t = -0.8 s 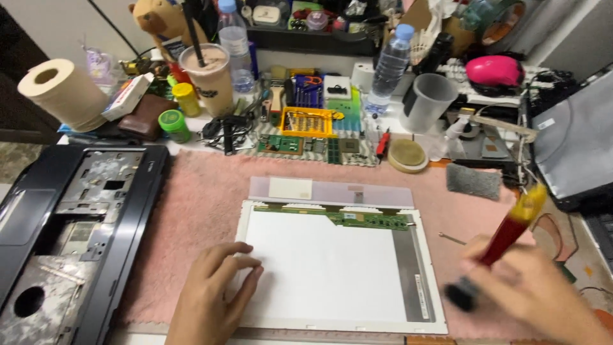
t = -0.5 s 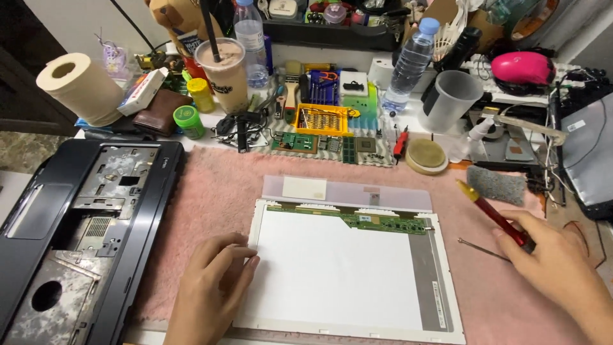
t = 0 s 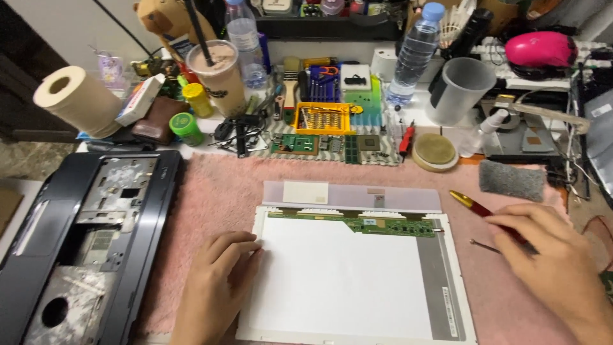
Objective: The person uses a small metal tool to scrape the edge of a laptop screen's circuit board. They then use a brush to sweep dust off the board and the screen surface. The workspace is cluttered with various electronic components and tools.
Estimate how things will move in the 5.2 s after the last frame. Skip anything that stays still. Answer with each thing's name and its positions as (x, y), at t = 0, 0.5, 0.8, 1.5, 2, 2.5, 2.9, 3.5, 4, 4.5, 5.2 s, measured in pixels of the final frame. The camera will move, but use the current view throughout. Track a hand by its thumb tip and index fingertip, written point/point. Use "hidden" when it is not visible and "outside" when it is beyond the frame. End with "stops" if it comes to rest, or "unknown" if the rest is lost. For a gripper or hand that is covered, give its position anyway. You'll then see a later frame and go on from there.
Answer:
red and gold handled brush: (490, 217) (518, 207) (518, 207) (518, 207) (518, 207) (518, 207) (504, 223) (501, 173) (293, 167) (348, 169) (451, 167)
long green screen circuit board: (352, 222) (362, 221) (363, 219) (361, 219) (355, 207) (350, 201) (349, 204) (348, 204) (351, 202) (350, 202) (342, 202)
left hand: (257, 257)/(259, 246) (292, 227)/(299, 210) (291, 219)/(303, 205) (289, 224)/(305, 204) (288, 207)/(295, 188) (285, 201)/(286, 188) (283, 204)/(285, 191) (278, 206)/(278, 194) (255, 205)/(264, 191) (267, 202)/(270, 199) (272, 200)/(272, 200)
right hand: (495, 227)/(489, 218) (445, 233)/(436, 224) (437, 233)/(435, 221) (424, 225)/(425, 221) (429, 213)/(418, 199) (440, 192)/(432, 183) (526, 266)/(533, 248) (449, 211)/(451, 193) (276, 190)/(278, 180) (325, 192)/(327, 183) (417, 188)/(421, 178)

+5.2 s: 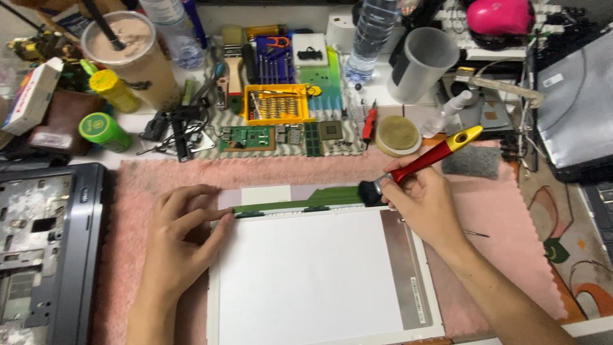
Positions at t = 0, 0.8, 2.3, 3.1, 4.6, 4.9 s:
red and gold handled brush: (420, 164) (482, 203) (479, 210) (479, 210) (478, 207) (518, 189)
long green screen circuit board: (308, 199) (309, 220) stops
small clear spray bottle: (445, 114) (445, 114) (413, 225) (297, 220) (448, 112) (448, 112)
left hand: (229, 217)/(229, 216) (253, 233)/(249, 227) (183, 219)/(188, 216) (166, 225)/(167, 220) (356, 258)/(359, 232) (349, 257)/(349, 233)
right hand: (384, 181)/(388, 171) (486, 218)/(473, 182) (398, 224)/(385, 209) (275, 226)/(262, 218) (489, 233)/(485, 210) (495, 221)/(488, 207)

